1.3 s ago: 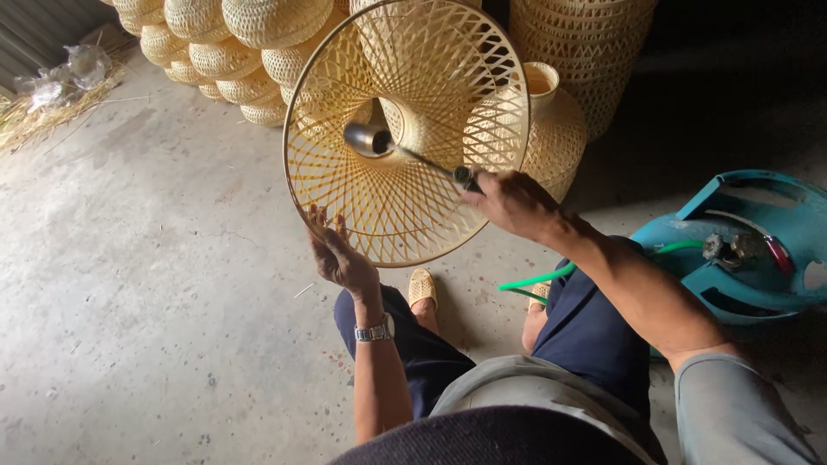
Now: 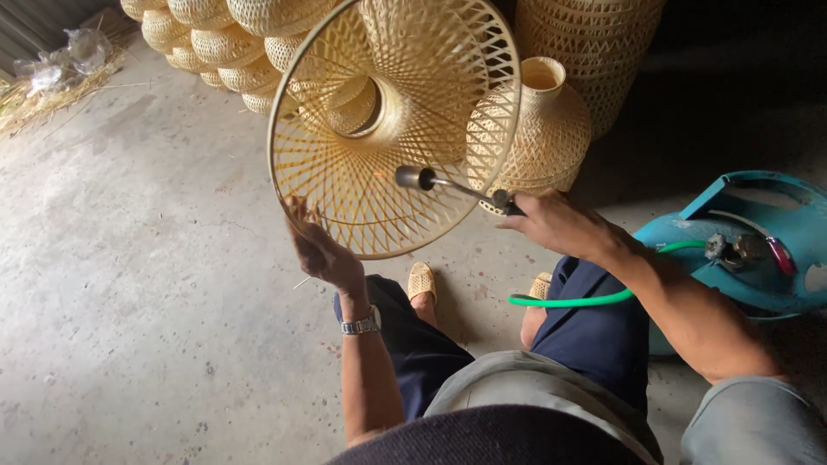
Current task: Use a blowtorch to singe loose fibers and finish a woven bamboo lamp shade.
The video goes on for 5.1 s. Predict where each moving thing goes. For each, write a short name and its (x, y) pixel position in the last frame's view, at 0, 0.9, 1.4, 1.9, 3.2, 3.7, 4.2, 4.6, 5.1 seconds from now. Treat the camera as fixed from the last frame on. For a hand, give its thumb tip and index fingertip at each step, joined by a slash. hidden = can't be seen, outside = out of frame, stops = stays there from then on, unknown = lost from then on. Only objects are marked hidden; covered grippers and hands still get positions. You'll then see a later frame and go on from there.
open-weave bamboo lamp shade: (393, 123) (392, 129) (410, 127) (422, 130) (416, 175) (438, 183) (441, 185) (436, 190) (330, 197)
gas blowtorch with green hose: (459, 189) (479, 91) (494, 86) (419, 199) (399, 98) (455, 73) (485, 92) (490, 118) (465, 180)
left hand: (310, 224)/(286, 206) (309, 229)/(286, 212) (318, 226)/(312, 210) (330, 222)/(320, 204) (414, 227)/(392, 212) (398, 240)/(378, 245) (380, 212)/(383, 200) (380, 205)/(357, 191) (356, 185)/(277, 189)
right hand: (499, 229)/(514, 214) (514, 156)/(529, 141) (523, 162)/(539, 150) (473, 238)/(482, 222) (434, 194)/(449, 189) (464, 170)/(481, 163) (509, 189)/(522, 179) (519, 201)/(527, 187) (530, 228)/(533, 203)

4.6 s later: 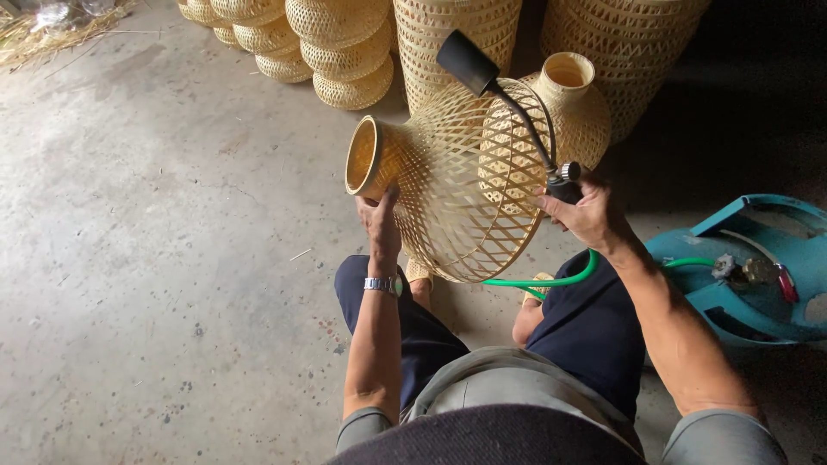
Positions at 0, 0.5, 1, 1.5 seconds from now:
open-weave bamboo lamp shade: (452, 178) (345, 169) (322, 159) (313, 167)
gas blowtorch with green hose: (519, 114) (487, 171) (490, 160) (463, 163)
left hand: (393, 185)/(371, 168) (373, 162)/(293, 153) (382, 162)/(295, 145) (404, 167)/(329, 131)
right hand: (535, 200)/(545, 188) (545, 227)/(551, 204) (549, 220)/(563, 203) (536, 210)/(544, 186)

